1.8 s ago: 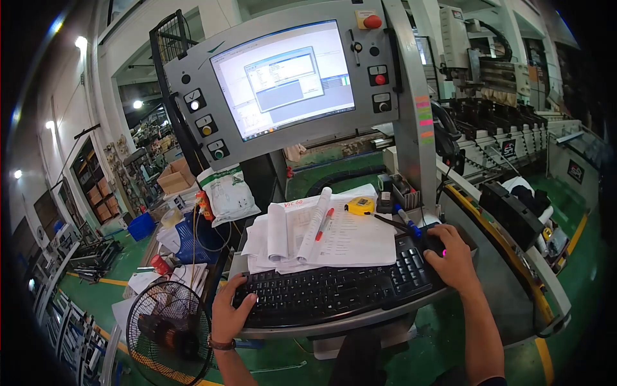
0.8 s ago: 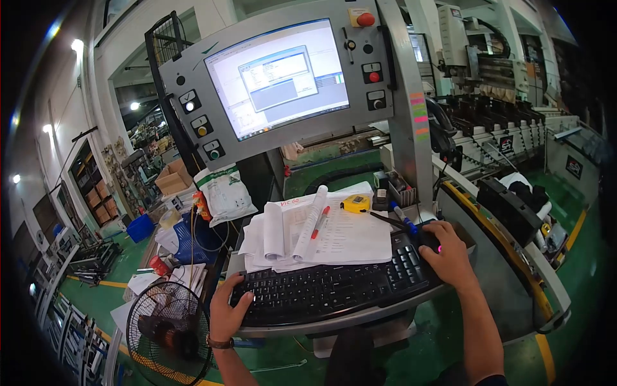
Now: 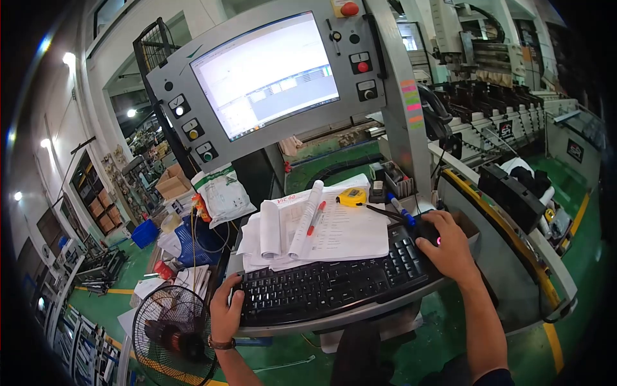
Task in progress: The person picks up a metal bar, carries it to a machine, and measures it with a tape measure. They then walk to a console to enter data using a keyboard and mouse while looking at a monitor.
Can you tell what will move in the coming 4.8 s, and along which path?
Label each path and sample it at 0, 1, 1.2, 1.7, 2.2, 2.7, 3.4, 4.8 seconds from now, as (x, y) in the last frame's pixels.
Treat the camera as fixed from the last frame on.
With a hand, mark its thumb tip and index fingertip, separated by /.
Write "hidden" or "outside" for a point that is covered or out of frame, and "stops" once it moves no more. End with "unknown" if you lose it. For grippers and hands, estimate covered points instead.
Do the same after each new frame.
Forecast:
right hand: (422, 242)/(427, 219) (424, 240)/(430, 219) (422, 241)/(427, 220) (415, 241)/(424, 220) (422, 239)/(426, 216) (422, 238)/(427, 219) (423, 237)/(428, 219) (403, 258)/(401, 252)

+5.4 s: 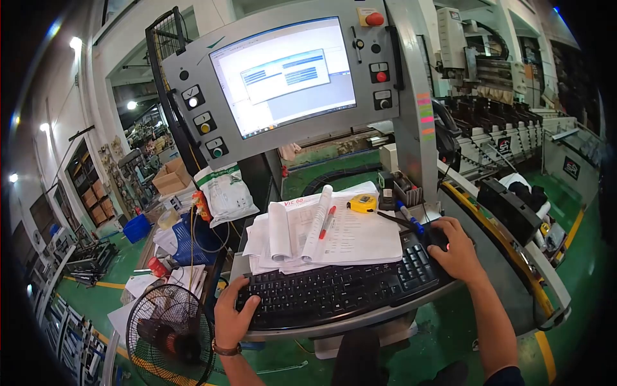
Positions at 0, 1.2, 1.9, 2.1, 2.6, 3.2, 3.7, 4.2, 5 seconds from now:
red pen: (327, 222) (327, 222) (327, 222) (327, 222) (332, 225) (351, 225) stops
left hand: (257, 299)/(245, 281) (257, 298)/(245, 282) (259, 300)/(244, 279) (270, 304)/(256, 275) (341, 281)/(327, 247) (289, 231)/(283, 215) (251, 231)/(243, 229) stops

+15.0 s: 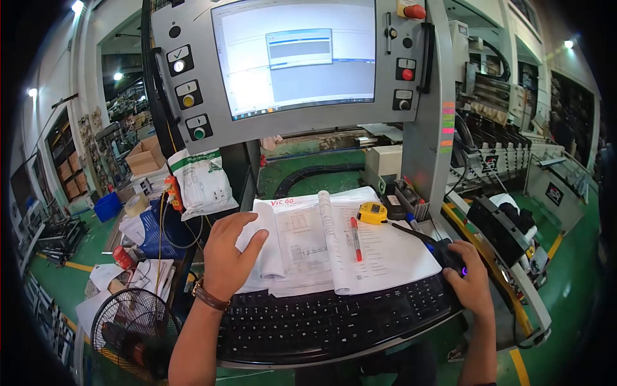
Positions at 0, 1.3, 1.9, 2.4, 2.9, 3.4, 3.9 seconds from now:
left hand: (263, 234)/(253, 219) (257, 233)/(249, 221) (241, 227)/(233, 213) (259, 338)/(233, 307) (274, 350)/(244, 319) (289, 357)/(258, 321) (266, 356)/(232, 329)
right hand: (449, 273)/(454, 248) (450, 271)/(454, 248) (451, 271)/(455, 248) (451, 269)/(456, 247) (331, 361)/(322, 338) (308, 357)/(312, 326) (302, 354)/(310, 319)

